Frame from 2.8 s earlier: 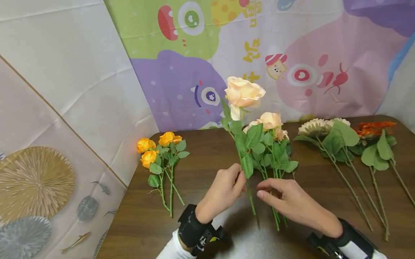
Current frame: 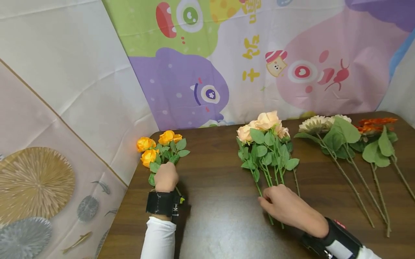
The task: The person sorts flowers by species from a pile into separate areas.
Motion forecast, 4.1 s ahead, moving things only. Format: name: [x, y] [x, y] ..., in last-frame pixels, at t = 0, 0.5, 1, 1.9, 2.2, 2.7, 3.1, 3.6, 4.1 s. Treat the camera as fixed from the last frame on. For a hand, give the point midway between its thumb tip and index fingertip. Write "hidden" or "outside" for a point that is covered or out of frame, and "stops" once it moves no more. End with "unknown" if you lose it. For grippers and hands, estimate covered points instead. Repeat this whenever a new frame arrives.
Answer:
orange rose: [172, 157] [172, 158] [178, 147] [224, 132] [222, 137] [223, 161] [224, 167] [225, 170] [225, 170]
left hand: [174, 171] [175, 174] [181, 166] [235, 170] [229, 172] [226, 177] [227, 177] [196, 168] [175, 175]
right hand: [259, 198] [259, 198] [257, 198] [234, 190] [233, 188] [229, 198] [227, 201] [224, 196] [230, 187]

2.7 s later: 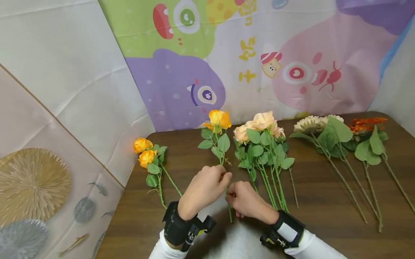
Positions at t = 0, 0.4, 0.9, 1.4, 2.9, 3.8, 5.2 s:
orange rose: [222, 158] [223, 164] [225, 168] stops
orange rose: [162, 166] [162, 166] [162, 166] [162, 161] [216, 128] [227, 161] [228, 163]
orange rose: [156, 178] [156, 178] [156, 178] [156, 178] [156, 178] [156, 178] [164, 167]
left hand: [224, 176] [224, 176] [194, 168] [172, 175] [223, 169] [215, 165] [169, 181]
right hand: [226, 197] [224, 200] [222, 195] [227, 186] [225, 190] [230, 204] [230, 205]

